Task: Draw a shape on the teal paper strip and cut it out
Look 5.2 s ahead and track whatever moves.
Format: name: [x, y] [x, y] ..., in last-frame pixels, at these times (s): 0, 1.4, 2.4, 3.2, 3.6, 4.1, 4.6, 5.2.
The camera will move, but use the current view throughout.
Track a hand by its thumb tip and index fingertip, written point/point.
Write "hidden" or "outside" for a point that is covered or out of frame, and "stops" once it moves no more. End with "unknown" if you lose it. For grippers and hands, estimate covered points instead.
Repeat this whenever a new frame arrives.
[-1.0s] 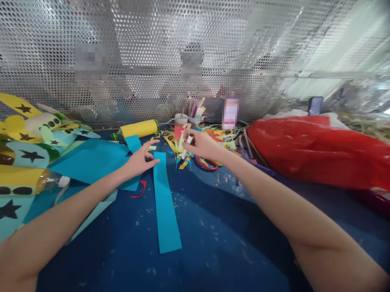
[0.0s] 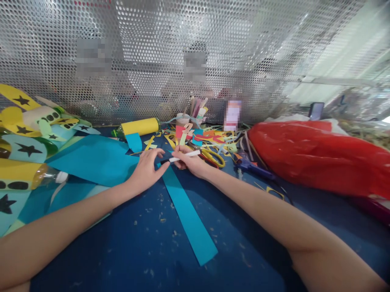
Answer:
white marker pen: [183, 157] [178, 159] [179, 156] [175, 157] [175, 159] [176, 156] [177, 158] [176, 159]
left hand: [166, 162]/[165, 156] [168, 165]/[169, 168] [172, 199]/[181, 185] [167, 200]/[178, 184] stops

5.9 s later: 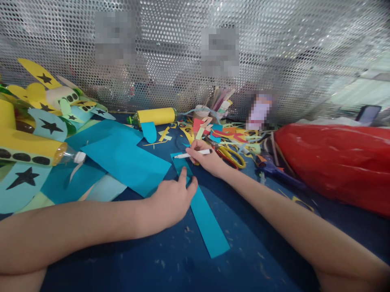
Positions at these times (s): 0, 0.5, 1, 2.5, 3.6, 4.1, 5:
white marker pen: [193, 154] [194, 152] [199, 151] [194, 154] [204, 149] [202, 150] [204, 146]
right hand: [185, 149]/[193, 153] [187, 147]/[195, 152] [192, 145]/[200, 149] [186, 148]/[195, 154] [199, 145]/[206, 150] [197, 145]/[204, 150] [203, 133]/[204, 146]

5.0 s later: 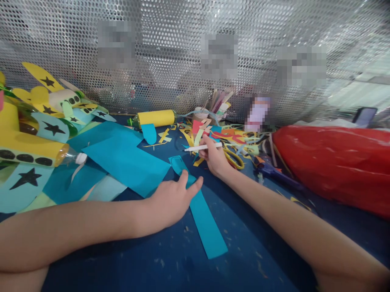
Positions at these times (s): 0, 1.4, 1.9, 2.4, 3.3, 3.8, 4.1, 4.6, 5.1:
teal paper strip: [199, 208] [183, 165] [184, 170] [185, 173] [184, 169] [184, 169] [184, 169] hidden hidden
white marker pen: [203, 148] [204, 148] [200, 151] [197, 151] [207, 151] [195, 154] stops
left hand: [182, 196]/[200, 178] [180, 151]/[179, 157] [167, 145]/[169, 135] [220, 118]/[215, 114] [183, 179]/[187, 165] [184, 187]/[190, 173] [184, 189]/[190, 172] unknown
right hand: [201, 134]/[203, 147] [189, 149]/[195, 145] [188, 153]/[193, 149] [189, 152]/[189, 150] [204, 138]/[204, 151] [187, 148]/[196, 152] stops

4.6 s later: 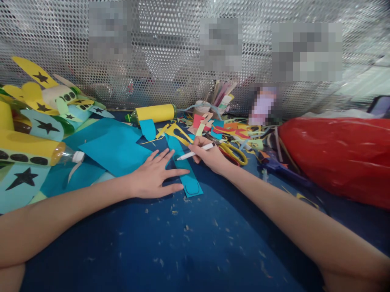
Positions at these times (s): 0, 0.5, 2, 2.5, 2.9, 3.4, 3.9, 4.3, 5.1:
teal paper strip: hidden hidden [183, 167] [183, 166] [182, 171] [182, 172] [182, 172] [181, 172] [173, 156]
white marker pen: [195, 152] [195, 152] [204, 148] [213, 136] [229, 129] [237, 137] hidden hidden hidden
red and yellow scissors: [232, 152] [232, 152] [232, 152] [232, 152] [232, 152] [232, 152] [231, 152] [236, 143] [248, 104]
right hand: [187, 145]/[196, 150] [186, 146]/[195, 150] [198, 142]/[206, 147] [209, 124]/[213, 136] [226, 132]/[225, 129] [247, 146]/[244, 145] [226, 162]/[242, 158] [229, 154]/[242, 152] [215, 105]/[208, 121]

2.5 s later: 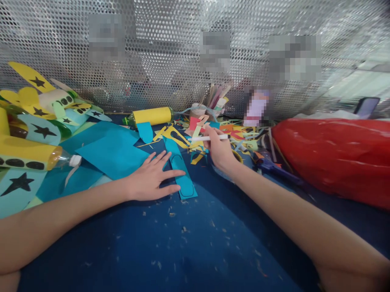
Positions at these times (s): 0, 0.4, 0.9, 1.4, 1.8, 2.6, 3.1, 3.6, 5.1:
teal paper strip: [180, 168] [179, 172] [178, 174] [178, 174] [178, 174] [169, 159] [182, 149] [159, 137] [167, 143]
white marker pen: [208, 138] [224, 131] [232, 138] hidden hidden hidden hidden hidden [239, 152]
red and yellow scissors: [236, 156] [236, 156] [236, 156] [221, 153] [222, 144] [224, 114] [230, 116] [198, 144] [188, 149]
left hand: [180, 188]/[186, 172] [180, 176]/[180, 169] [167, 149]/[167, 158] [172, 162]/[163, 163] [185, 169]/[168, 154] [183, 151]/[177, 121] [187, 155]/[187, 135] [164, 121]/[164, 115] [172, 127]/[166, 116]
right hand: [205, 127]/[208, 138] [221, 134]/[220, 131] [242, 147]/[239, 147] [222, 163]/[237, 159] [225, 156]/[237, 153] [209, 109]/[203, 123] [193, 130]/[205, 128] [189, 128]/[191, 155] [182, 142]/[189, 162]

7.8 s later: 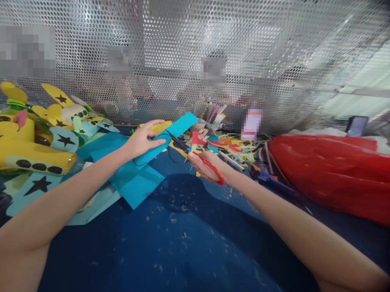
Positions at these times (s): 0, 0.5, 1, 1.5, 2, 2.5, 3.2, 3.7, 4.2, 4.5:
teal paper strip: [166, 138] [166, 134] [167, 127] [164, 133] [170, 133] [170, 132] [170, 133] [166, 133] [166, 132] [162, 131]
red and yellow scissors: [191, 154] [193, 154] [188, 160] stops
left hand: [167, 141]/[166, 123] [183, 152]/[179, 166] [163, 132]/[165, 147] [168, 135]/[165, 153] [170, 137]/[166, 157] [169, 137]/[166, 154] [165, 136]/[163, 152] [162, 135]/[163, 146] [161, 134]/[159, 146] [160, 134]/[157, 144]
right hand: [186, 152]/[198, 166] [190, 143]/[199, 166] [190, 155]/[192, 179] [187, 158]/[180, 179] [191, 155]/[184, 176] [189, 153]/[192, 173] [188, 153]/[195, 172] stops

